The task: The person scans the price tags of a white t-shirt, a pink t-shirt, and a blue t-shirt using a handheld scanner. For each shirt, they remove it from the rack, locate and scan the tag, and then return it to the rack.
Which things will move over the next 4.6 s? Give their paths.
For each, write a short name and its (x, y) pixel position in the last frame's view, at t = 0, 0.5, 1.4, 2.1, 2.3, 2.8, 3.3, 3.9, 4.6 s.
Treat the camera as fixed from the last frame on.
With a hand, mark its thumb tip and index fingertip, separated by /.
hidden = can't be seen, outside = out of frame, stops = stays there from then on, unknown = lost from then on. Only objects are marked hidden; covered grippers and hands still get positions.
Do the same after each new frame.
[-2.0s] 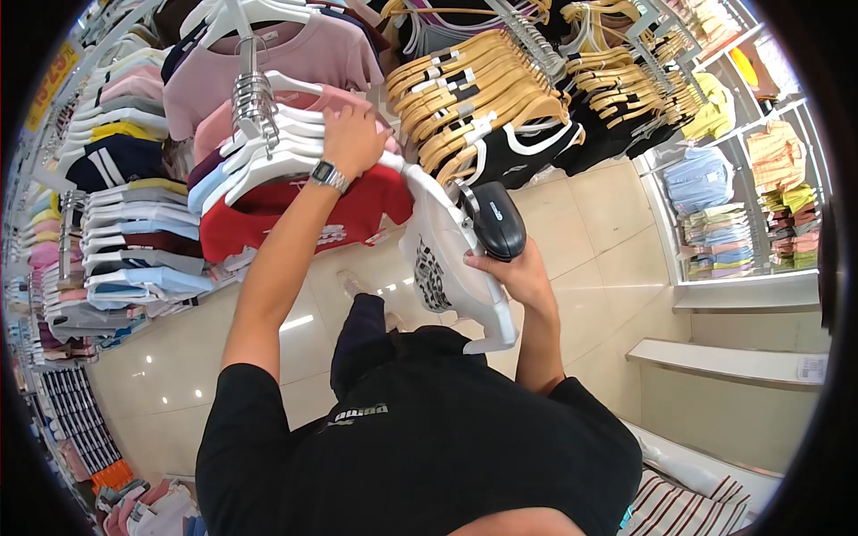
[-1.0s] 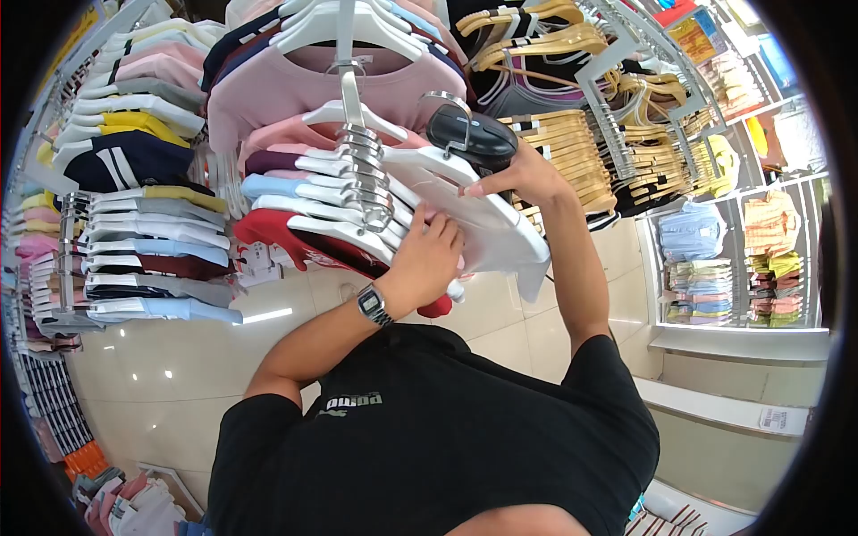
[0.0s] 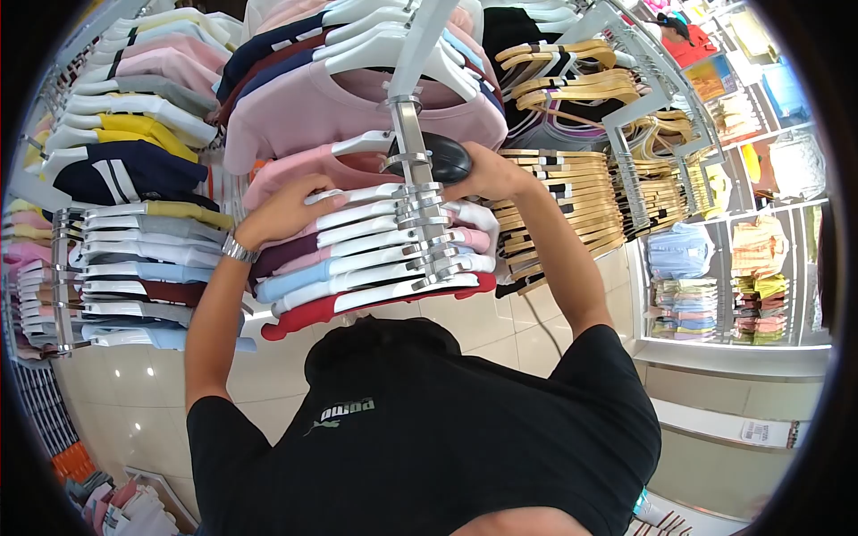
black handheld barcode scanner: (440, 158) (528, 140) (484, 174) (496, 191) (531, 215) (544, 295) (473, 403) (526, 342) (525, 335)
white printed t-shirt on hanger: (449, 208) (356, 196) (356, 196) (356, 196) (356, 196) (356, 196) hidden hidden hidden
pink graphic t-shirt on hanger: (335, 163) (335, 163) (353, 171) (326, 179) (268, 199) (226, 340) (316, 476) (401, 329) (399, 333)
left hand: (343, 201)/(336, 202) (327, 208)/(309, 195) (314, 174)/(308, 155) (291, 186)/(294, 166) (238, 225)/(233, 207) (208, 398)/(185, 385) outside/(293, 532) (386, 398)/(374, 374) (384, 380)/(375, 357)
right hand: (441, 203)/(436, 180) (501, 169)/(498, 135) (463, 205)/(464, 182) (477, 221)/(475, 196) (503, 245)/(503, 213) (516, 325)/(515, 298) (470, 427)/(459, 383) (509, 375)/(512, 341) (509, 361)/(512, 333)

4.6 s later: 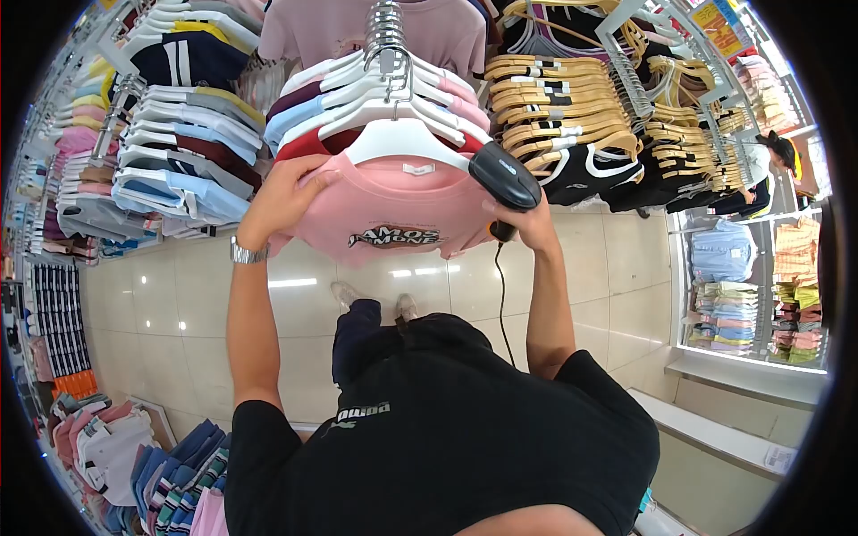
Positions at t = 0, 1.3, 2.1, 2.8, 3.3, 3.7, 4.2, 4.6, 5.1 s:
black handheld barcode scanner: (505, 180) (505, 179) (509, 250) (469, 275) (498, 259) (484, 267) (494, 256) (505, 250) (501, 243)
pink graphic t-shirt on hanger: (389, 208) (384, 191) (390, 238) (394, 248) (398, 244) (405, 247) (402, 230) (403, 232) (401, 223)
left hand: (336, 177)/(337, 166) (295, 182)/(304, 168) (367, 288)/(377, 275) (358, 301)/(380, 291) (353, 307)/(356, 297) (341, 278)/(352, 281) (338, 282)/(342, 274) (307, 261)/(318, 264) (311, 260)/(323, 260)
right hand: (487, 207)/(491, 179) (493, 196)/(487, 172) (508, 260)/(495, 241) (464, 293)/(453, 268) (495, 277)/(478, 252) (480, 286)/(474, 266) (487, 273)/(482, 253) (495, 262)/(494, 248) (492, 255)/(490, 242)

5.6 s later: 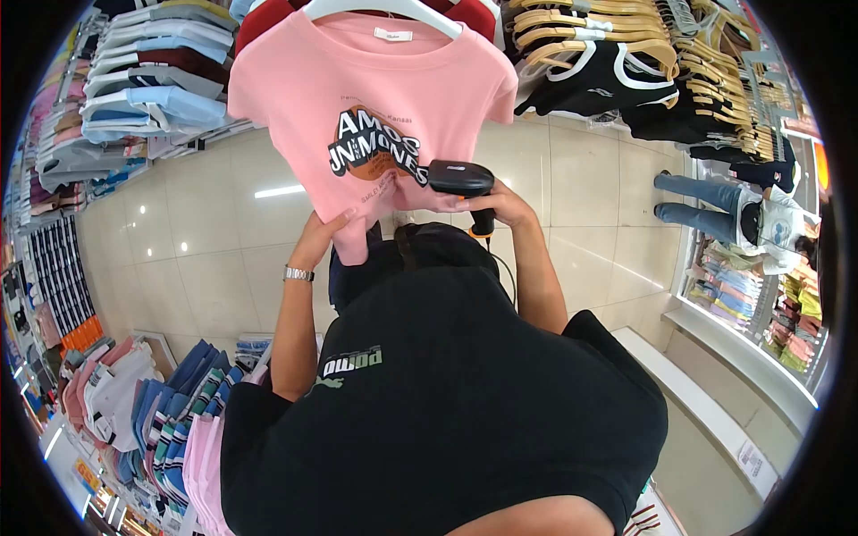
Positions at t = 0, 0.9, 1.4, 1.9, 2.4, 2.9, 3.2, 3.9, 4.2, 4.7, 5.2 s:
black handheld barcode scanner: (463, 180) (475, 212) (469, 232) (508, 215) (458, 233) (427, 241) (415, 239) (428, 221) (443, 272) (494, 202) (503, 96)
pink graphic t-shirt on hanger: (375, 121) (377, 155) (364, 178) (353, 195) (361, 185) (361, 153) (391, 116) (411, 106) (312, 141) (244, 247) (338, 135)
left hand: (349, 209)/(347, 195) (303, 227)/(311, 222) (276, 237)/(286, 232) (239, 235)/(245, 238) (264, 236)/(274, 236) (295, 208)/(284, 195) (352, 90)/(349, 70) outside/(399, 7) (328, 126)/(326, 107) (232, 213)/(230, 196) (278, 43)/(278, 47)
right hand: (462, 206)/(450, 176) (470, 236)/(456, 216) (463, 253)/(452, 230) (500, 237)/(490, 216) (454, 259)/(442, 239) (426, 272)/(414, 243) (418, 268)/(406, 248) (426, 257)/(423, 221) (451, 312)/(443, 268) (471, 242)/(456, 155) (475, 132)/(481, 90)

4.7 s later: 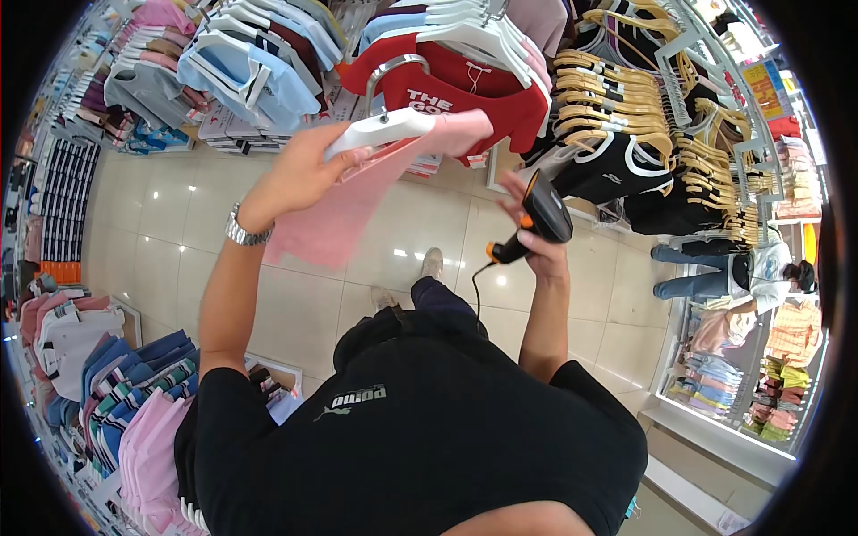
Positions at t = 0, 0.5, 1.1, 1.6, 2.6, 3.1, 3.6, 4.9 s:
black handheld barcode scanner: (542, 214) (550, 156) (552, 145) (539, 155) (500, 136) (508, 147) (508, 169) (527, 217)
pink graphic t-shirt on hanger: (355, 188) (441, 146) (460, 103) (459, 101) (440, 108) (447, 117) (447, 134) (426, 171)
left hand: (369, 152)/(359, 147) (435, 65)/(426, 69) (455, 60)/(448, 57) (404, 62)/(397, 37) (385, 112)/(383, 111) (396, 115)/(394, 113) (381, 144)/(392, 146) (315, 181)/(322, 196)
right hand: (523, 239)/(519, 181) (528, 176)/(535, 149) (536, 160)/(541, 143) (524, 168)/(529, 158) (490, 149)/(492, 139) (500, 154)/(495, 143) (498, 184)/(492, 168) (512, 233)/(510, 215)

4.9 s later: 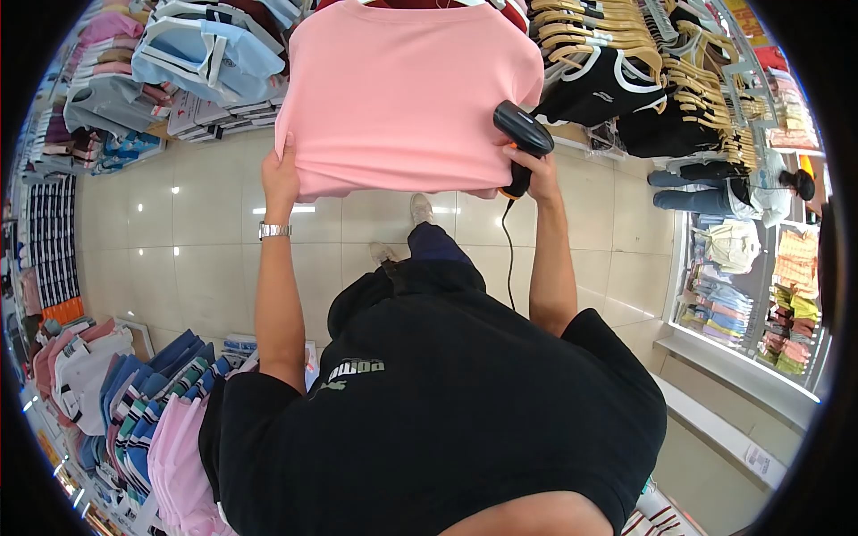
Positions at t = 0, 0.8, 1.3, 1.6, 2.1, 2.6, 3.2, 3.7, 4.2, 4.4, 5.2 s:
black handheld barcode scanner: (523, 134) (473, 185) (495, 181) (511, 173) (504, 166) (460, 147) (478, 138) (507, 124) (463, 156) (442, 162) (488, 100)
pink graphic t-shirt on hanger: (406, 100) (408, 117) (403, 136) (401, 134) (402, 123) (419, 76) (455, 25) (457, 44) (350, 173) (318, 188) (192, 19)
left hand: (289, 133)/(300, 149) (350, 212)/(351, 208) (305, 196)/(306, 195) (281, 189)/(281, 192) (291, 184)/(288, 191) (333, 153)/(322, 141) outside (424, 55)/(423, 39) (283, 125)/(328, 127) (279, 125)/(305, 121) outside
right hand: (510, 152)/(504, 135) (462, 208)/(454, 186) (486, 202)/(478, 187) (504, 191)/(498, 181) (500, 186)/(492, 172) (454, 168)/(452, 161) (467, 156)/(474, 153) (487, 138)/(485, 135) (447, 178)/(447, 170) (427, 186)/(427, 178) (471, 112)/(470, 111)

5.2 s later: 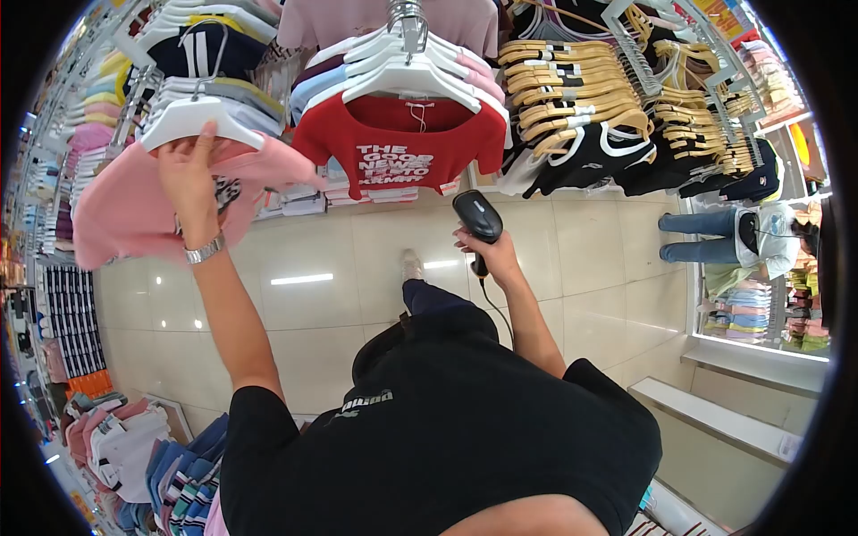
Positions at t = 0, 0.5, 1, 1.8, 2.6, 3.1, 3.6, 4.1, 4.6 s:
black handheld barcode scanner: (477, 218) (505, 149) (526, 127) (501, 35) (494, 25) (494, 17) (472, 33) (461, 44) (464, 47)
pink graphic t-shirt on hanger: (174, 201) (214, 117) (265, 60) (297, 24) (318, 19) (322, 27) (339, 18) (364, 24) outside
mauve t-shirt on hanger: (386, 21) (386, 21) (386, 21) (386, 21) (386, 21) (386, 21) (386, 21) (386, 21) (391, 2)
left hand: (211, 124)/(194, 113) (245, 42)/(233, 38) (315, 23)/(311, 15) (362, 35)/(367, 33) (391, 24)/(398, 24) (383, 28)/(392, 30) (346, 39)/(355, 32) (359, 26)/(365, 30) outside
right hand: (463, 237)/(462, 231) (491, 167)/(488, 149) (509, 144)/(507, 125) (488, 48)/(482, 34) (482, 36)/(480, 26) (482, 27)/(477, 19) (469, 46)/(464, 38) (458, 58)/(458, 41) (459, 59)/(462, 54)

